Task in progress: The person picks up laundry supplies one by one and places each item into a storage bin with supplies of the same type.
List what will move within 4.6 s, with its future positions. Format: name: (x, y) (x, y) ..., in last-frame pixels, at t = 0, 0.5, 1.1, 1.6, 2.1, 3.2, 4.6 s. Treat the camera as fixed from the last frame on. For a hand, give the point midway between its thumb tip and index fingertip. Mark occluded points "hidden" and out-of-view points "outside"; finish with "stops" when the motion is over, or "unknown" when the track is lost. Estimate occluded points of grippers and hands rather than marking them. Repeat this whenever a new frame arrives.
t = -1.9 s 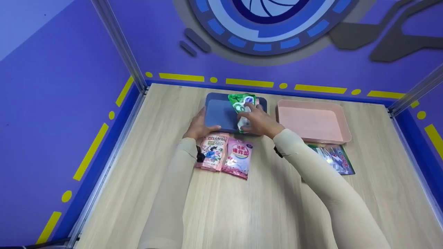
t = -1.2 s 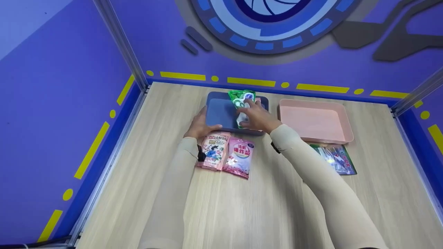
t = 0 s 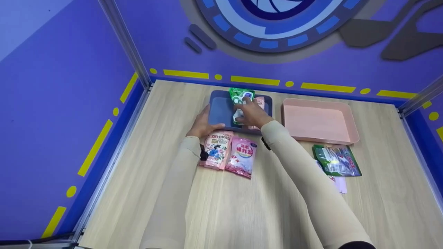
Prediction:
right hand: (237, 117) (236, 119) (237, 121) (235, 117) (234, 116) (231, 123) (231, 144)

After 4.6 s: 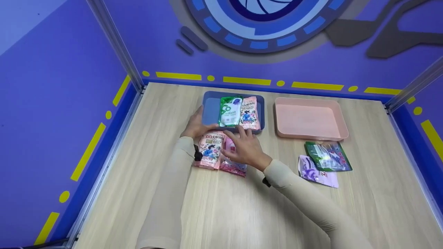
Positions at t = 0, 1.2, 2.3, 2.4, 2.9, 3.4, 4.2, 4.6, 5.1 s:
bright pink laundry salt packet: (235, 156) (235, 155) (235, 155) (235, 155) (235, 155) (238, 156) (246, 156) stops
right hand: (225, 143) (230, 153) (229, 155) (229, 155) (230, 156) (233, 158) (242, 163) (245, 164) (246, 164)

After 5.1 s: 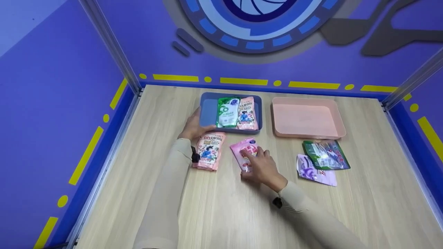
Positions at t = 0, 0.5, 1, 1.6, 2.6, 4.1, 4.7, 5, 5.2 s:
right hand: (244, 165) (245, 165) (245, 165) (245, 164) (251, 161) (256, 160) stops

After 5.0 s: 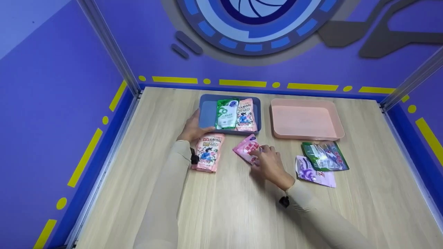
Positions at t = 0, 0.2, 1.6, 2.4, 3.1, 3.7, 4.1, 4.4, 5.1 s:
bright pink laundry salt packet: (252, 152) (252, 152) (252, 151) (253, 150) (255, 147) (255, 143) (254, 138) (254, 133) (252, 128)
right hand: (255, 162) (255, 162) (256, 160) (257, 159) (257, 157) (258, 153) (258, 149) (258, 144) (255, 139)

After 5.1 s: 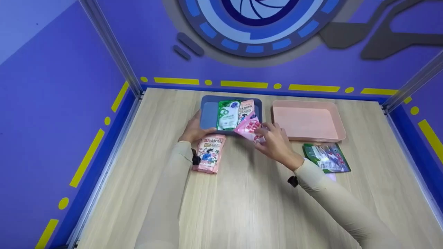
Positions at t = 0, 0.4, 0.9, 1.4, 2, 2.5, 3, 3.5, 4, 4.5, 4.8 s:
bright pink laundry salt packet: (253, 129) (252, 127) (250, 124) (248, 121) (245, 117) (240, 114) (236, 112) (233, 111) (229, 111) (224, 111) (223, 111)
right hand: (257, 140) (256, 137) (254, 133) (253, 130) (249, 126) (243, 125) (241, 122) (237, 120) (233, 120) (229, 120) (227, 121)

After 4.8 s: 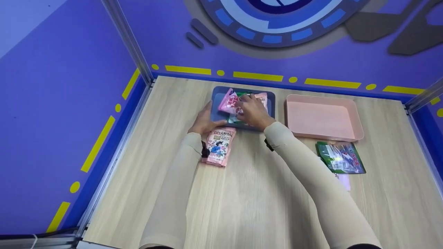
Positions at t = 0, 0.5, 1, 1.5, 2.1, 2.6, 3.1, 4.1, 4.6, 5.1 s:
right hand: (238, 114) (239, 115) (239, 115) (239, 115) (237, 113) (236, 112) (236, 118) (236, 142) (233, 149) (227, 154)

